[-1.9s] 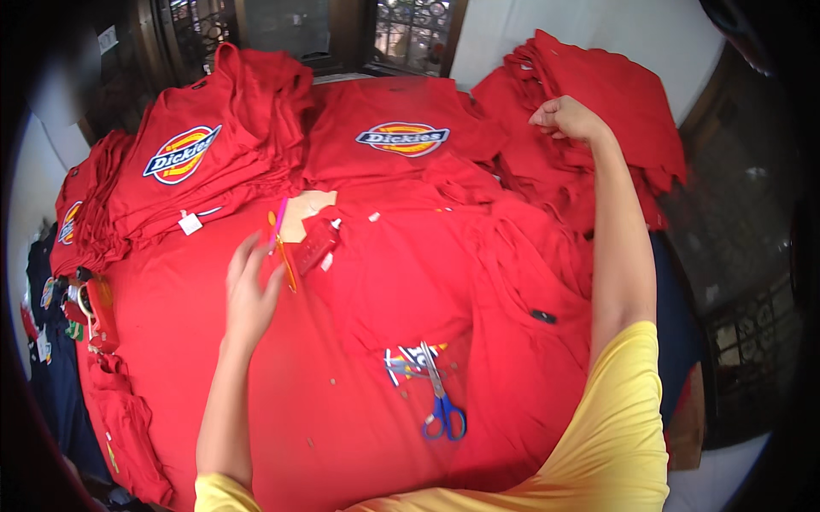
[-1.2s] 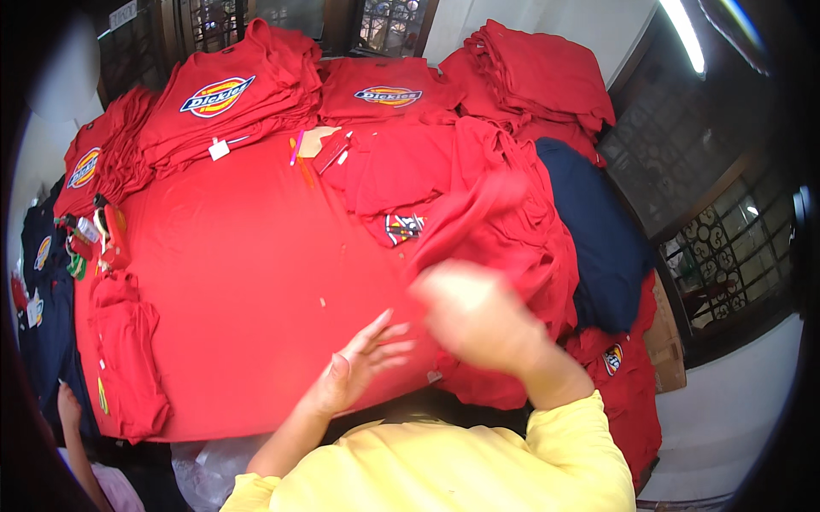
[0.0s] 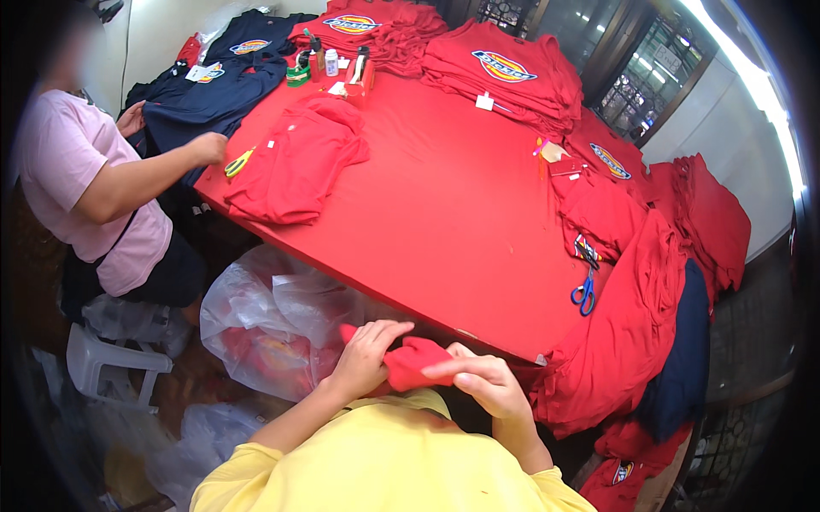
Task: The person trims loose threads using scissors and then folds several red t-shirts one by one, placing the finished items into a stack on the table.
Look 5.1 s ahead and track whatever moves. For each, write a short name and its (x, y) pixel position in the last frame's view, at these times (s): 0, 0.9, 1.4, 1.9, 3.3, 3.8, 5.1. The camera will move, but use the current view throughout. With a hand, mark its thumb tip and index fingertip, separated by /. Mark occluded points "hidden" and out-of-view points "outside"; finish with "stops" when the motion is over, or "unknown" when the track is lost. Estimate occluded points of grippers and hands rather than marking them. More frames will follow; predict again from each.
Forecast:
red Dickies sleeveless shirt: (410, 361) (463, 360) (466, 347) (450, 355) (433, 279) stops
left hand: (402, 356)/(405, 331) (369, 326)/(375, 314) (345, 303)/(341, 296) (306, 345)/(367, 320) (411, 163)/(393, 156) (402, 165)/(393, 162) (511, 200)/(505, 195)
right hand: (463, 387)/(438, 365) (553, 386)/(543, 366) (614, 367)/(608, 345) (613, 355)/(598, 342) (515, 190)/(521, 194) (517, 196)/(519, 197) (524, 162)/(522, 163)

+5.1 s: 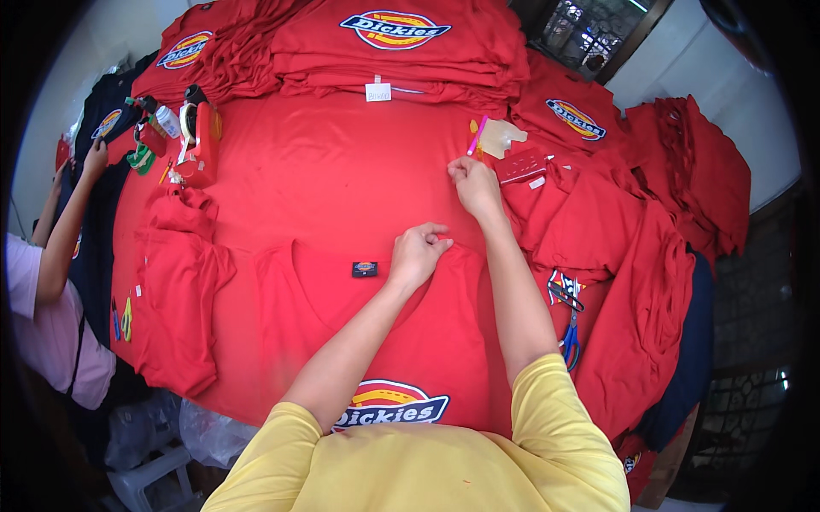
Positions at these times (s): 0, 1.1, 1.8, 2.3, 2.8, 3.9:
black thread snips: (565, 296) (471, 249) (484, 226) (510, 243) stops
left hand: (448, 241)/(439, 232) (449, 224)/(445, 226) (422, 214)/(418, 212) (275, 278)/(277, 256) (283, 268)/(288, 242) (288, 258)/(284, 240)
right hand: (457, 170)/(455, 170) (467, 255)/(477, 249) (483, 235)/(491, 228) (453, 257)/(446, 234) (452, 252)/(445, 227) (202, 141)/(205, 141)

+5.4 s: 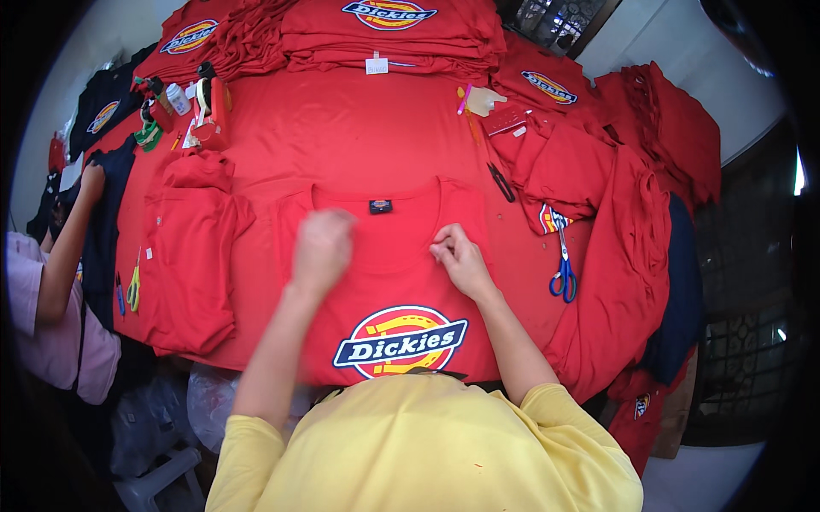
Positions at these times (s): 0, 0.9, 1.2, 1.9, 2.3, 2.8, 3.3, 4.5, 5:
red Dickies sleeveless shirt: (391, 292) (391, 292) (389, 292) (395, 289) (397, 300) (426, 306) (445, 282) (381, 288) (383, 278)
small white sticker: (436, 252) (432, 259) (432, 259) (432, 259) (432, 259) (451, 259) hidden (401, 234) (401, 234)
left hand: (344, 237)/(350, 223) (339, 299)/(332, 289) (299, 379)/(288, 381) (406, 392)/(401, 364) (362, 376)/(352, 371) (220, 297)/(226, 316) (185, 266)/(192, 252) (251, 358)/(241, 350) (494, 316)/(489, 303)
right hand: (439, 246)/(444, 241) (460, 243)/(474, 225) (499, 322)/(515, 322) (416, 355)/(411, 336) (478, 350)/(482, 344) (556, 247)/(551, 247) (650, 155)/(639, 150) (512, 355)/(508, 350) (491, 190)/(495, 177)

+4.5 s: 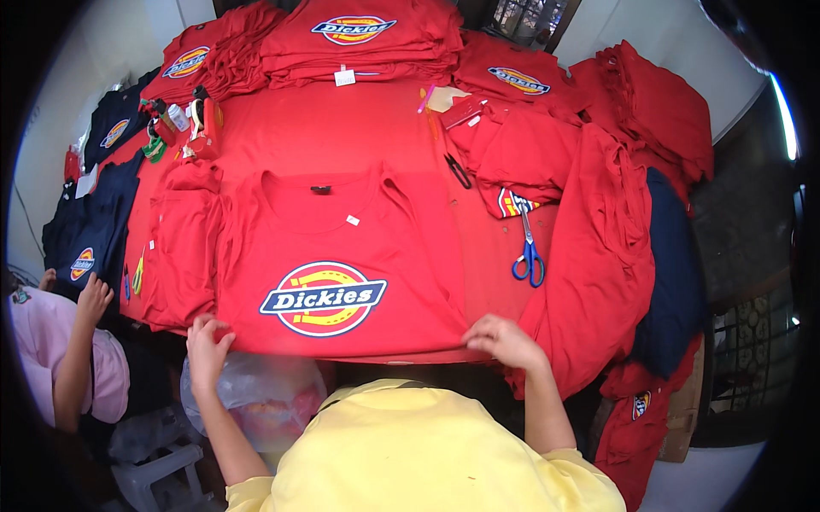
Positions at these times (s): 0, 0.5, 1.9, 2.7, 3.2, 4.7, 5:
red Dickies sleeveless shirt: (340, 269) (340, 259) (340, 267) (339, 266) (332, 266) (355, 212) (371, 238)
black thread snips: (457, 170) (452, 165) (460, 312) (452, 312) (478, 330) (486, 318) (478, 282)
small white sticker: (352, 220) (352, 220) (352, 220) (352, 220) (352, 220) (332, 106) (339, 184)
left hand: (227, 328)/(220, 321) (447, 295)/(443, 283) (443, 313)/(443, 301) (439, 316)/(439, 304) (436, 301)/(433, 293) (254, 247)/(295, 225) (299, 298)/(323, 290)
right hand: (471, 337)/(469, 333) (455, 179)/(458, 167) (453, 316)/(462, 316) (453, 320)/(466, 320) (462, 339)/(477, 331) (476, 318)/(482, 311) (472, 290)/(490, 276)

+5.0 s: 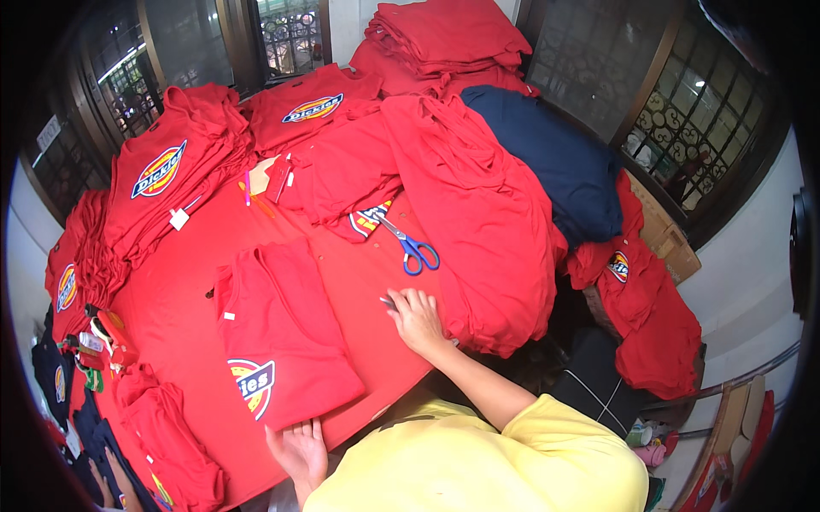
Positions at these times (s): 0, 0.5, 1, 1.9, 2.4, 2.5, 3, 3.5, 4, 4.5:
red Dickies sleeveless shirt: (282, 339) (313, 387) (380, 368) (370, 245) (333, 349) (331, 350) (336, 341) (336, 341) (328, 342) (345, 335)
red Dickies sleeveless shirt: hidden hidden hidden hidden hidden hidden hidden hidden (470, 194) (461, 214)
small white sticker: (229, 315) (272, 317) (334, 317) (276, 264) (283, 359) (285, 360) (292, 345) (292, 345) (287, 365) (303, 368)
left hand: (269, 426)/(282, 406) (314, 417)/(298, 388) (377, 464)/(380, 416) (271, 308)/(281, 302) (239, 336)/(254, 322) (249, 336)/(261, 328) (281, 371)/(269, 371) (316, 353)/(300, 352) (305, 370)/(303, 338) (319, 373)/(313, 349)
right hand: (390, 313)/(393, 291) (374, 351)/(335, 377) (425, 342)/(388, 294) (451, 237)/(394, 202) (383, 343)/(363, 309) (384, 339)/(366, 310) (277, 310)/(264, 286) (330, 314)/(325, 285) (349, 322)/(340, 311) (433, 142)/(428, 109)

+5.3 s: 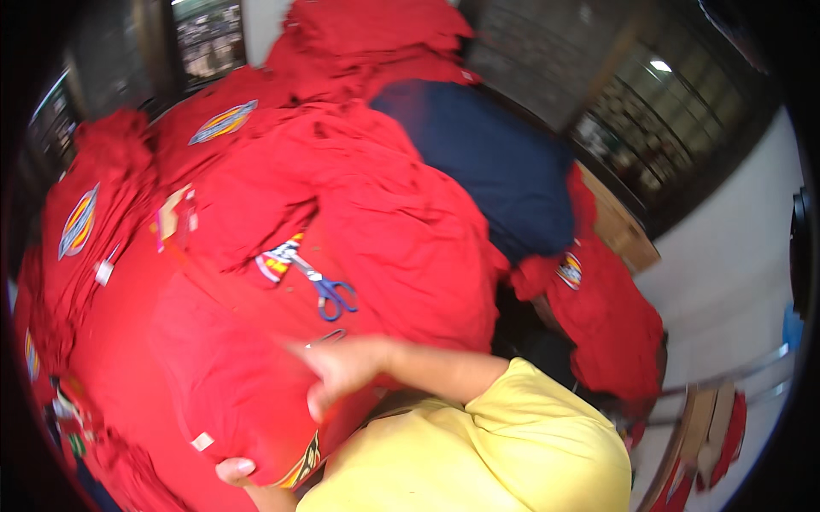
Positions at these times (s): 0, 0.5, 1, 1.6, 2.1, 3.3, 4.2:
red Dickies sleeveless shirt: (256, 390) (581, 329) (581, 283) stops
black thread snips: (329, 338) (329, 338) (329, 338) (329, 338) (323, 346) (302, 310) (302, 310)
red Dickies sleeveless shirt: (404, 243) (404, 243) (404, 243) (393, 263) (253, 456) (254, 485) (365, 507)
small white sticker: (202, 442) (578, 260) hidden hidden hidden hidden hidden
left hand: (243, 449)/(239, 402) (382, 378)/(373, 352) (340, 376)/(323, 356) (340, 427)/(314, 405) (176, 487)/(167, 477) outside outside
right hand: (301, 406)/(257, 331) (603, 338)/(603, 311) (559, 288)/(577, 282) (409, 198)/(404, 188) (321, 330)/(306, 317) (279, 466)/(258, 457) (407, 510)/(381, 511)

